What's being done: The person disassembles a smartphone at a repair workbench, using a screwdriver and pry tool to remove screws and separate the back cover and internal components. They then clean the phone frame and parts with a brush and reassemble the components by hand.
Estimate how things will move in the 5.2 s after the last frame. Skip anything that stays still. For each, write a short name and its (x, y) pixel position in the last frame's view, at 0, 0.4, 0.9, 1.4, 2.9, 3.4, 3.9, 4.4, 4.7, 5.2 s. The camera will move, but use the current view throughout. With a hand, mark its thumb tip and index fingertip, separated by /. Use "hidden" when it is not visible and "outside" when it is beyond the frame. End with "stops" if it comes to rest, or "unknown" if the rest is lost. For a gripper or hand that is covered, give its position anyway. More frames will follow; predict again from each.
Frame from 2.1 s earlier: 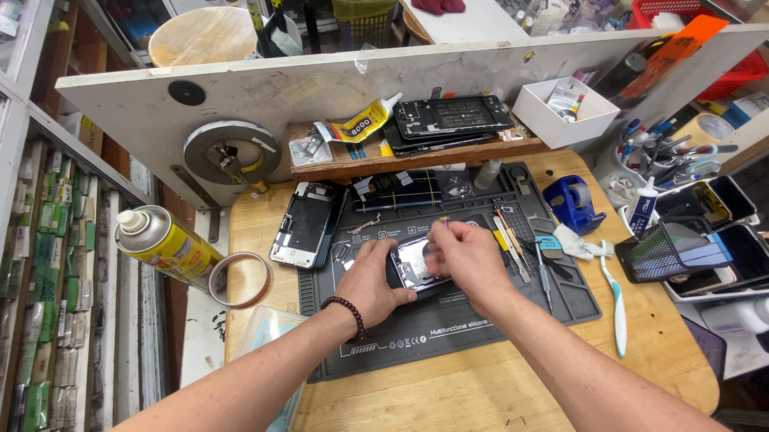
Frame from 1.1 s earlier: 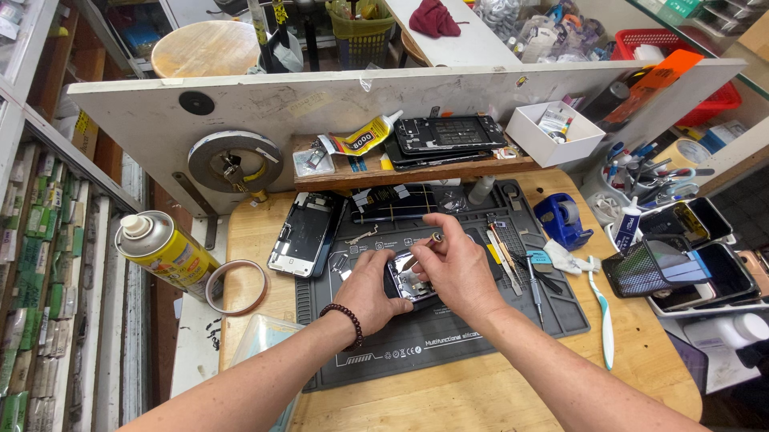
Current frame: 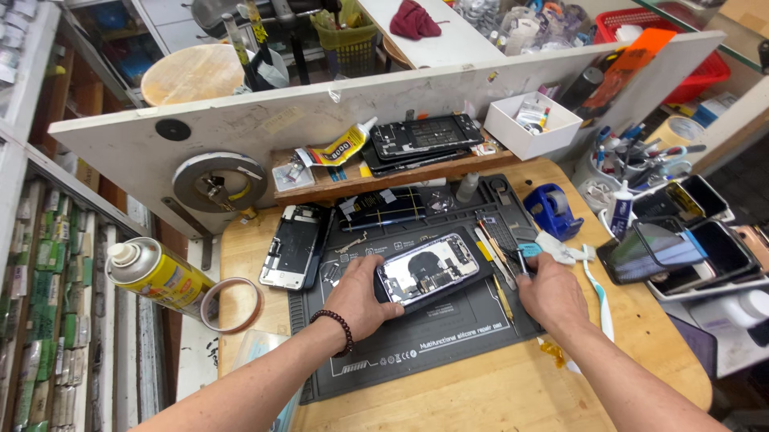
opened smartphone frame: (428, 269) (428, 268) (418, 274) (410, 277) (404, 286) (411, 278) (424, 270) stops
gray precision screwdriver: (524, 265) (508, 223) (435, 238) (418, 251) (380, 253) (400, 243) (445, 244) (454, 251) stops
left hand: (401, 312)/(380, 261) (402, 313)/(381, 263) (404, 313)/(382, 262) (406, 312)/(384, 262) (406, 312)/(384, 261) (407, 313)/(386, 262) (392, 280)/(382, 260) (389, 267)/(389, 270) (383, 275)/(388, 271) (387, 265)/(388, 263)
right hand: (521, 277)/(533, 263) (503, 231)/(505, 231) (422, 242)/(426, 217) (411, 254)/(413, 231) (377, 258)/(380, 246) (404, 250)/(395, 229) (436, 240)/(438, 222) (449, 243)/(452, 228) stops

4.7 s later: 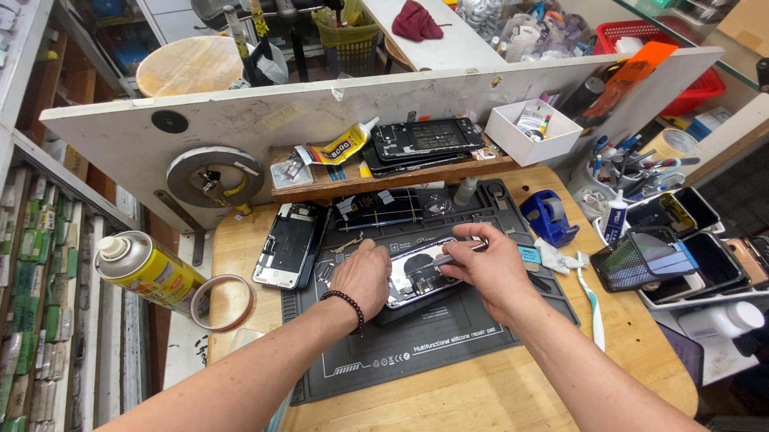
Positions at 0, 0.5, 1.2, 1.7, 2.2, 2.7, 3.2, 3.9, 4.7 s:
gray precision screwdriver: (451, 257) (449, 259) (461, 258) (518, 284) (502, 269) (507, 269) (507, 276) (508, 287) (508, 287)
black tweezers: (540, 284) (540, 284) (540, 284) (540, 284) (540, 284) (540, 284) (540, 284) (515, 256) hidden
left hand: (377, 277)/(383, 272) (382, 266)/(383, 264) (383, 267)/(383, 266) (386, 265)/(389, 267) (360, 242)/(356, 245) (334, 255)/(338, 248) (348, 252)/(353, 244) (380, 305)/(372, 258) (387, 316)/(369, 262)
right hand: (448, 246)/(453, 231) (450, 247)/(452, 233) (459, 248)/(462, 236) (512, 269)/(523, 246) (508, 281)/(508, 241) (503, 280)/(509, 253) (482, 295)/(483, 292) (509, 266)/(513, 254) (455, 264)/(449, 257)

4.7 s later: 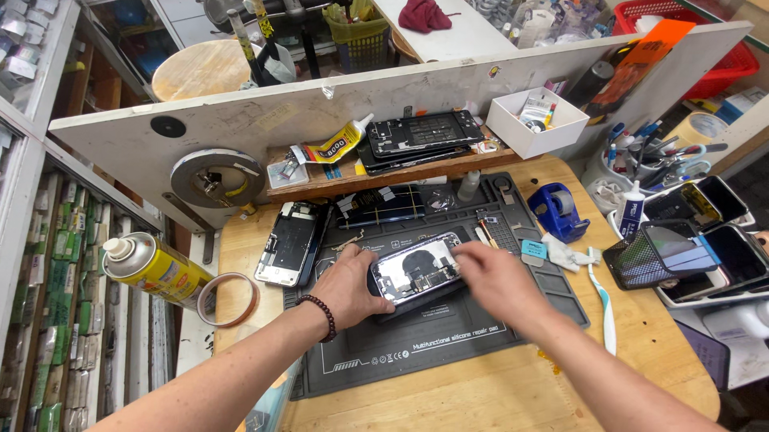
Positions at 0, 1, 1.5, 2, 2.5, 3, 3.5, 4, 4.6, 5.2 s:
black tweezers: hidden (406, 289) (398, 286) (410, 281) (412, 279) (421, 267) (455, 260) (507, 259) hidden hidden
left hand: (391, 313)/(374, 259) (394, 312)/(375, 256) (391, 314)/(374, 260) (367, 282)/(367, 262) (364, 274)/(361, 274) (337, 264)/(335, 254) (364, 255)/(365, 241) (364, 251)/(366, 241) (384, 288)/(383, 270) (386, 273)/(369, 259)
right hand: (460, 260)/(455, 254) (413, 292)/(417, 290) (408, 287)/(410, 285) (420, 286)/(422, 283) (419, 285)/(420, 281) (431, 273)/(428, 273) (458, 270)/(454, 273) (515, 264)/(519, 258) (511, 273)/(518, 266) (489, 287)/(498, 280)

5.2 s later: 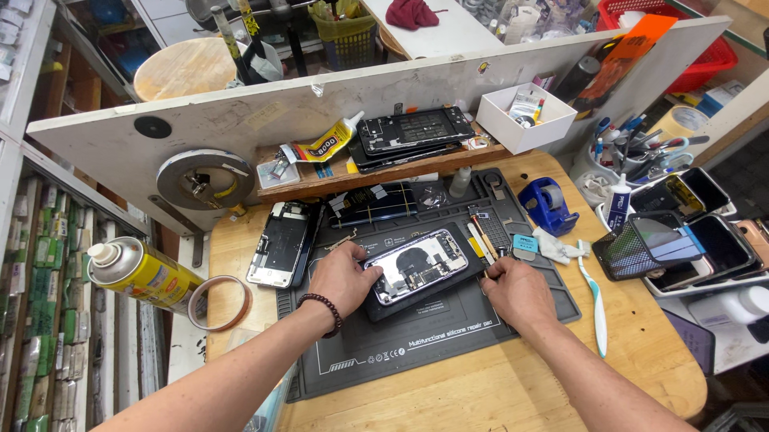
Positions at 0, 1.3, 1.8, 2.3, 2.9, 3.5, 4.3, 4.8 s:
gray precision screwdriver: (504, 280) (504, 280) (504, 280) (503, 258) (508, 287) (511, 281) (409, 227) (406, 231)
left hand: (380, 271)/(362, 258) (381, 274)/(365, 266) (395, 296)/(370, 255) (398, 312)/(374, 259) (399, 311)/(376, 258) (401, 310)/(378, 258) stops
right hand: (482, 282)/(491, 276) (482, 283)/(493, 277) (512, 272)/(520, 275) (493, 284)/(501, 281) (485, 233)/(488, 230) (511, 267)/(528, 260) (400, 233)/(404, 201) (398, 237)/(400, 208)

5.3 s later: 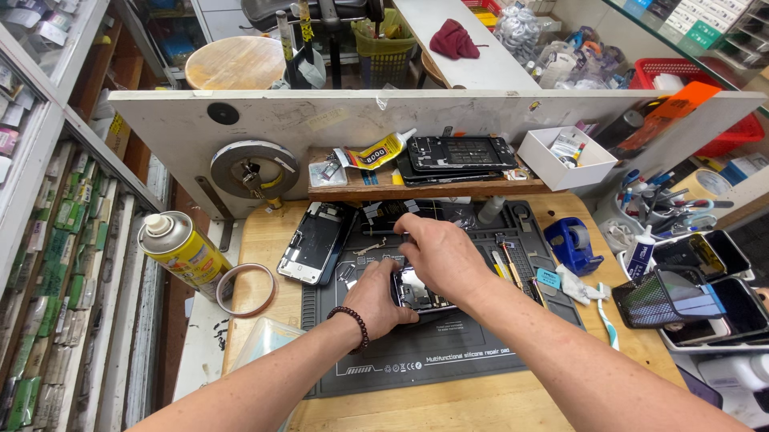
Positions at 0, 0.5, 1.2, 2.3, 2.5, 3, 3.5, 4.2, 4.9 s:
gray precision screwdriver: (406, 245) (406, 249) (420, 247) (435, 246) (436, 246) (439, 245) (435, 247) (516, 287) (511, 332)
left hand: (417, 321)/(396, 267) (417, 321)/(398, 267) (418, 319)/(394, 263) (401, 286)/(390, 270) (401, 286)/(390, 271) (398, 281)/(389, 270) (390, 275)/(386, 275) (360, 258)/(363, 252) (355, 241)/(359, 236)
right hand: (401, 244)/(403, 231) (402, 238)/(399, 230) (420, 243)/(418, 232) (424, 247)/(427, 237) (424, 248)/(427, 238) (424, 244)/(427, 235) (419, 247)/(422, 238) (518, 265)/(523, 238) (507, 304)/(511, 270)

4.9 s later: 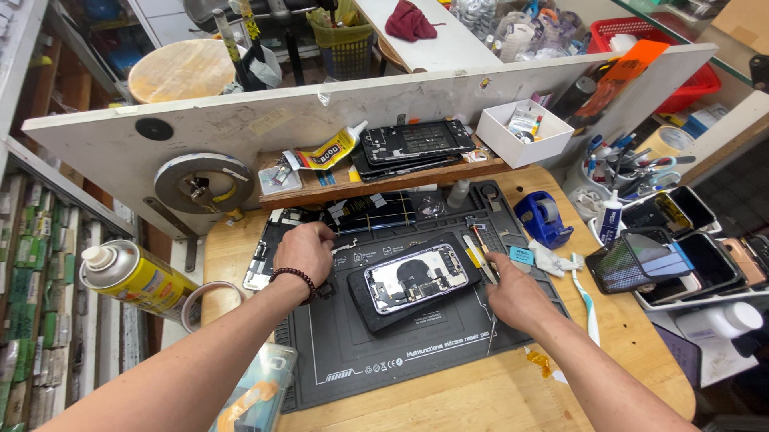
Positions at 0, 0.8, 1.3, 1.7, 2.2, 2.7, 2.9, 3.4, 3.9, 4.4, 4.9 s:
opened smartphone frame: (416, 277) (414, 276) (421, 273) (424, 273) (414, 266) (408, 274) (408, 277) (403, 260) (401, 248) (401, 241) (396, 243)
gold precision screwdriver: (502, 289) (502, 289) (502, 289) (502, 289) (502, 289) (502, 289) (502, 289) (502, 289) (511, 247) (495, 238) (423, 270)
left hand: (329, 243)/(332, 237) (357, 293)/(373, 263) (399, 291)/(384, 249) (398, 317)/(392, 263) (397, 316)/(384, 252) (399, 272)/(381, 264) (392, 268)/(389, 273) (387, 266)/(391, 264) (383, 257)/(393, 255) (392, 254)/(400, 256) (390, 256)/(397, 257)
right hand: (488, 286)/(490, 252) (490, 289)/(490, 244) (506, 269)/(506, 254) (491, 265)/(494, 255) (492, 246)/(498, 241) (484, 249)/(489, 240) (484, 265)/(493, 268) (501, 279)/(513, 273) (494, 253)/(501, 248) (475, 234)/(483, 212) (423, 254)/(428, 224)

